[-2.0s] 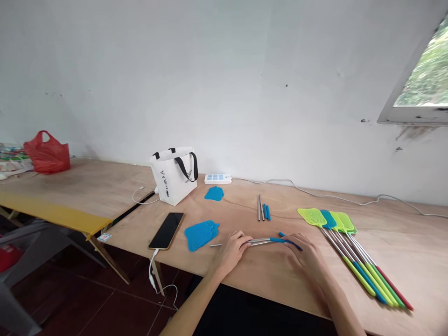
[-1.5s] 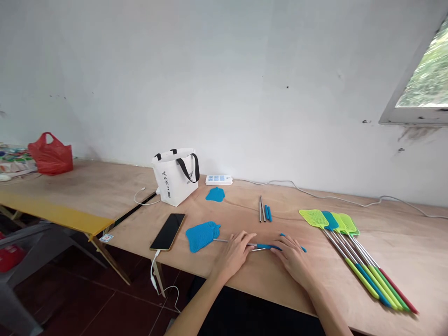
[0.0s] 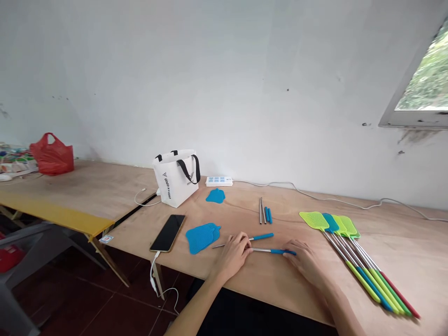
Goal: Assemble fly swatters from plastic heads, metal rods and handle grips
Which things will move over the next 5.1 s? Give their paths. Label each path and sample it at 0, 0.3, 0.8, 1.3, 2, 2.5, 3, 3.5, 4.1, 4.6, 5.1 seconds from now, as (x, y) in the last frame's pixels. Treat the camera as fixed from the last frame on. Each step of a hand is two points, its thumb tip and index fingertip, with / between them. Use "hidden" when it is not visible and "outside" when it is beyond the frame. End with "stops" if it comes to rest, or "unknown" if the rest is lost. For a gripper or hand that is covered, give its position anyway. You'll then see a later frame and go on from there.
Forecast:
metal rod with blue grip: (244, 242) (244, 243) (247, 249) (260, 247) (265, 248) (268, 248) (272, 251) (271, 250) (273, 250) (276, 244) (276, 253)
metal rod with blue grip: (262, 250) (258, 252) (260, 257) (269, 255) (275, 256) (277, 258) (278, 258) (278, 257) (277, 257) (279, 260) (278, 269)
blue plastic swatter head: (206, 233) (206, 233) (206, 233) (208, 233) (208, 233) (207, 233) (208, 235) (209, 235) (201, 235) (217, 217) (209, 231)
blue plastic swatter head: (201, 239) (201, 239) (203, 240) (206, 241) (215, 243) (219, 250) (219, 249) (215, 260) (213, 263) stops
left hand: (252, 248)/(251, 250) (245, 242)/(247, 242) (206, 250)/(200, 227) (207, 248)/(205, 226) (214, 246)/(209, 228) (211, 238)/(203, 226) (212, 241)/(204, 230) (208, 239)/(200, 234) (201, 241)/(191, 229) (215, 211)/(212, 216) (212, 220)/(208, 215)
right hand: (284, 251)/(280, 252) (271, 256)/(264, 245) (257, 257)/(254, 254) (264, 251)/(261, 254) (266, 250)/(261, 247) (267, 249)/(267, 252) (267, 250)/(269, 253) (268, 249)/(265, 251) (270, 248)/(265, 250) (280, 251)/(265, 233) (274, 252)/(259, 239)

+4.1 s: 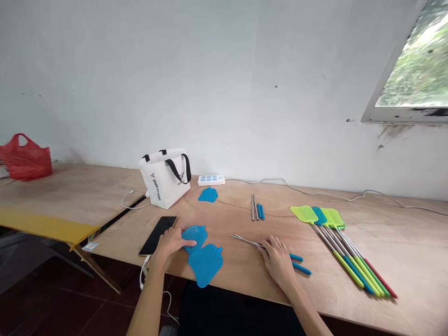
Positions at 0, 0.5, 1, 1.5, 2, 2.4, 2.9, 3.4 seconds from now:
metal rod with blue grip: (270, 254) (272, 256) (271, 265) (275, 261) (274, 255) stops
blue plastic swatter head: (194, 236) (208, 218) (201, 232) (200, 237) stops
smartphone with white cable: (158, 235) (158, 235) (158, 235) (159, 236) (166, 232) (174, 222) (225, 229) (237, 231)
left hand: (194, 242)/(184, 230) (206, 211)/(204, 217) (205, 220)/(200, 216) (167, 226)/(149, 225) (172, 239)/(159, 228) (185, 221)/(171, 219) (230, 224)/(225, 221) (239, 235)/(232, 220)
right hand: (263, 245)/(258, 248) (272, 247)/(258, 231) (267, 249)/(252, 237) (262, 250)/(257, 253) (264, 250)/(254, 248) (263, 250)/(255, 250) (245, 255)/(243, 230) (253, 246)/(249, 226)

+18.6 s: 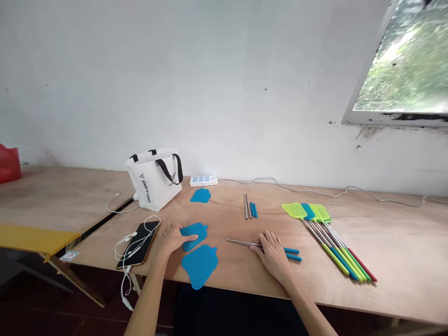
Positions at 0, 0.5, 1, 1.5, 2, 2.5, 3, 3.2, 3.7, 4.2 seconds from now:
metal rod with blue grip: (262, 246) (266, 244) (267, 238) (278, 234) (275, 240) (279, 243) (274, 247) (282, 242) (275, 248) (278, 247)
blue plastic swatter head: (193, 235) (186, 236) (178, 236) (203, 223) (216, 224) (216, 225) (242, 242) (204, 219) (214, 225) (219, 227)
right hand: (256, 241)/(258, 246) (257, 241)/(258, 247) (264, 241)/(254, 242) (265, 234)/(257, 223) (267, 241)/(252, 227) (270, 241)/(252, 230) (258, 247)/(253, 258) (263, 239)/(255, 239) (264, 245)/(251, 237) (268, 245)/(254, 237)

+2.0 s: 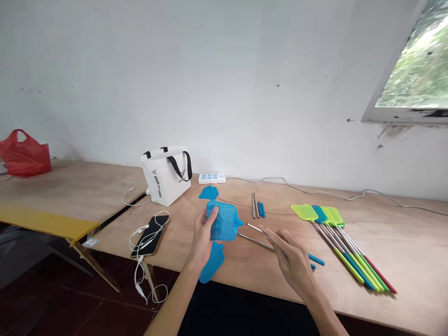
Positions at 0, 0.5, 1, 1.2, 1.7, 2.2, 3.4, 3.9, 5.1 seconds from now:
metal rod with blue grip: (283, 242) (287, 244) (282, 248) (290, 244) (284, 249) (287, 248) (299, 262) (295, 260) (252, 226)
blue plastic swatter head: (223, 221) (224, 222) (249, 241) (212, 216) (222, 223) (226, 225) (233, 230) (234, 235) (211, 230)
left hand: (218, 208)/(220, 210) (220, 211)/(221, 213) (246, 226)/(242, 235) (210, 207)/(210, 210) (217, 208)/(218, 213) (221, 211)/(221, 219) (232, 217)/(225, 229) (236, 230)/(225, 241) (216, 258)/(205, 248)
right hand: (275, 241)/(260, 227) (278, 242)/(259, 229) (265, 247)/(260, 258) (271, 239)/(262, 238) (272, 246)/(259, 237) (276, 246)/(261, 237) (267, 249)/(260, 248) (266, 248)/(261, 255) (262, 245)/(262, 250)

